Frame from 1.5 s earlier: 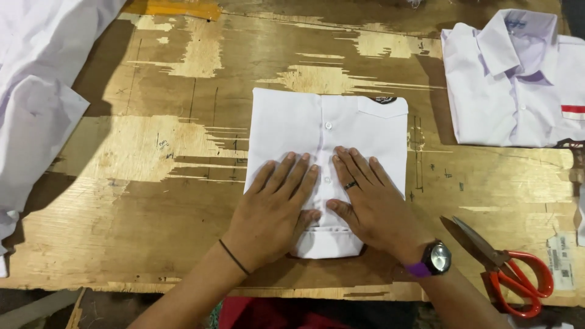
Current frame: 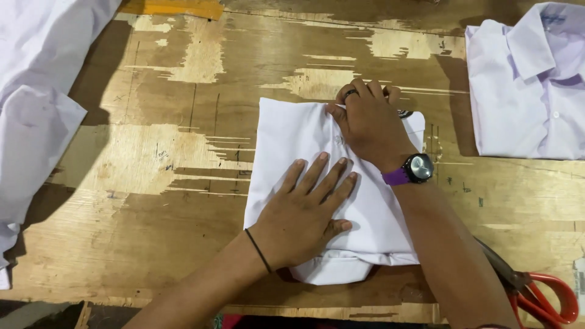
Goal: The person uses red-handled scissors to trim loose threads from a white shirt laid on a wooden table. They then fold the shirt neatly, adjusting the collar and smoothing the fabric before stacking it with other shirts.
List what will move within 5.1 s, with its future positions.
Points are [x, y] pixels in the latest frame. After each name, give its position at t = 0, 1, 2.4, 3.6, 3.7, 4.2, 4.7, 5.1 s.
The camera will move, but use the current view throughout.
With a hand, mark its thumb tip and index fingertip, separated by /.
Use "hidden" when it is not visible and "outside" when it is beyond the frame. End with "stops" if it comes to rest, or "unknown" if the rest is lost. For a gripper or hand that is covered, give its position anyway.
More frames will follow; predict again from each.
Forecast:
white collared shirt with flag patch and black crest: [334, 187] [333, 187] [321, 231] [312, 214] [315, 218] [319, 219] [317, 199] [317, 201]
left hand: [352, 225]/[354, 176] [278, 115]/[273, 88] [239, 316]/[242, 294] [243, 224]/[256, 182] [242, 207]/[247, 183] [237, 171]/[239, 163] [233, 138]/[233, 130] [213, 204]/[204, 192]
right hand: [330, 104]/[339, 111] [404, 115]/[401, 90] [390, 324]/[399, 301] [405, 235]/[409, 210] [403, 220]/[413, 195] [398, 177]/[411, 156] [396, 136]/[412, 117] [435, 201]/[431, 197]

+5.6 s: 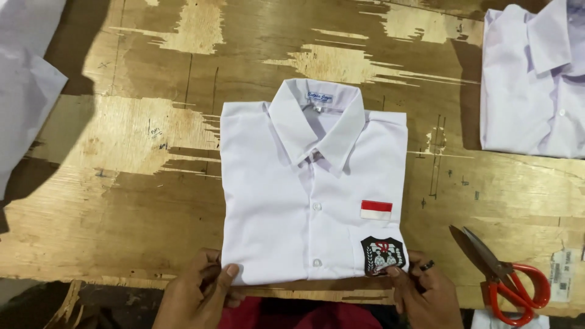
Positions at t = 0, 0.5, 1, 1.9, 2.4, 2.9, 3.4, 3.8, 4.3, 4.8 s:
white collared shirt with flag patch and black crest: [314, 190] [314, 198] [317, 199] [320, 194] [317, 196] [321, 201] [345, 211] [349, 214] [332, 227] [334, 228]
left hand: [235, 265]/[233, 268] [241, 278]/[228, 260] [344, 292]/[348, 250] [252, 140]/[227, 126] [213, 139]/[203, 118] [242, 209]/[205, 168] [353, 251]/[346, 197] [350, 271]/[349, 204] [337, 258]/[332, 224] [311, 231]/[329, 227]
right hand: [391, 268]/[391, 261] [395, 262]/[418, 239] [387, 260]/[410, 232] [401, 161]/[417, 143] [410, 161]/[409, 157] [390, 215]/[403, 238] [360, 238]/[365, 199] [358, 254]/[362, 194] [374, 246]/[348, 196] [377, 279]/[398, 243]

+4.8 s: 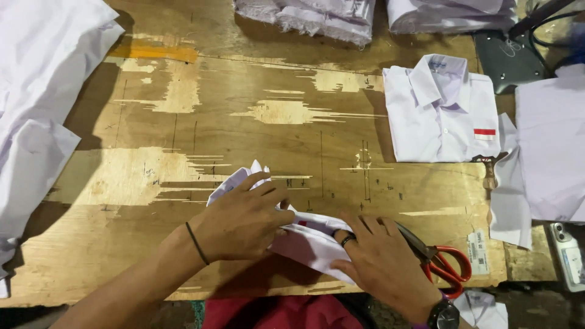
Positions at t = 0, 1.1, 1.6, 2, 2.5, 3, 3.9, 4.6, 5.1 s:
white collared shirt with flag patch and black crest: [292, 230] [299, 231] [304, 199] [302, 201] [306, 206] [299, 214] [302, 209] [303, 151] [295, 174]
left hand: [271, 230]/[285, 226] [259, 232]/[271, 215] [285, 157]/[290, 171] [265, 213]/[239, 183] [289, 231]/[247, 177] [240, 214]/[224, 184] [248, 160]/[240, 147] [240, 205]/[239, 208] [250, 230]/[264, 217]
right hand: [330, 267]/[342, 236] [353, 261]/[355, 246] [311, 263]/[323, 266] [353, 242]/[357, 214] [354, 234]/[355, 216] [358, 234]/[352, 220] [345, 155]/[350, 137] [393, 199]/[392, 180] [339, 241]/[335, 216]

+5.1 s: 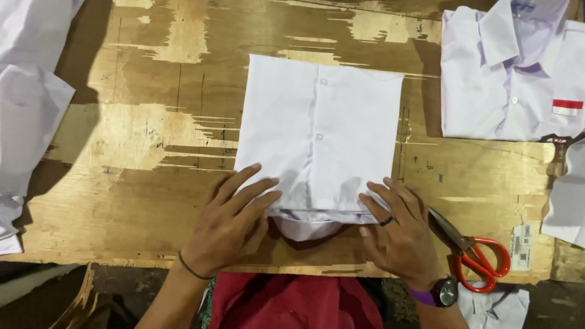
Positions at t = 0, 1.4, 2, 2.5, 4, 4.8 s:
white collared shirt with flag patch and black crest: [319, 146] [316, 148] [315, 149] [323, 118] [307, 190] [305, 186]
left hand: [263, 208]/[279, 195] [294, 220]/[286, 180] [265, 83]/[258, 55] [264, 28]/[257, 16] [235, 136]/[230, 132] [283, 190]/[265, 152]
right hand: [363, 225]/[361, 197] [316, 217]/[316, 182] [395, 106]/[400, 94] [430, 64]/[441, 30] [381, 150]/[384, 152] [317, 207]/[318, 174]

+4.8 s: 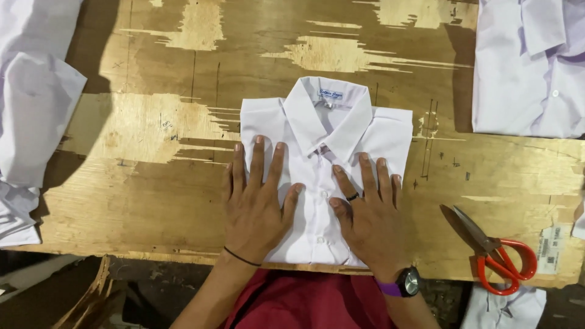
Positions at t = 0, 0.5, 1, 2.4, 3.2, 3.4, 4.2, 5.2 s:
white collared shirt with flag patch and black crest: [323, 181] [324, 179] [323, 181] [320, 181] [327, 190] [325, 194] [336, 195] [570, 71]
left hand: [300, 185]/[281, 145] [317, 230]/[310, 194] [337, 263]/[332, 222] [248, 183]/[231, 154] [258, 179]/[262, 178] [253, 182]/[257, 158] [257, 191]/[257, 153] [506, 62]/[484, 29]
right hand: [333, 203]/[336, 168] [319, 225]/[320, 189] [319, 149]/[331, 134] [401, 184]/[410, 173] [401, 185]/[397, 175] [404, 189]/[402, 179] [424, 194]/[423, 172] outside

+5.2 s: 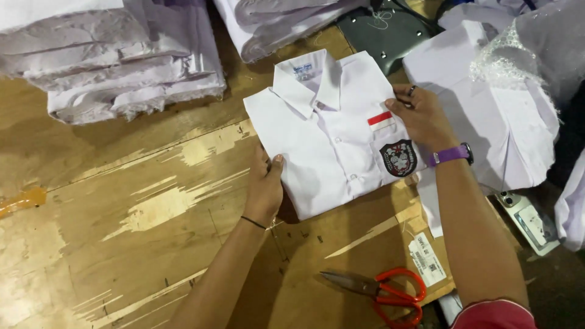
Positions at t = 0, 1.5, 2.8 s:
left hand: [281, 156]/[262, 136] [308, 145]/[287, 113] [335, 176]/[308, 128]
right hand: [386, 102]/[389, 90] [319, 109]/[316, 82] [342, 104]/[342, 77]

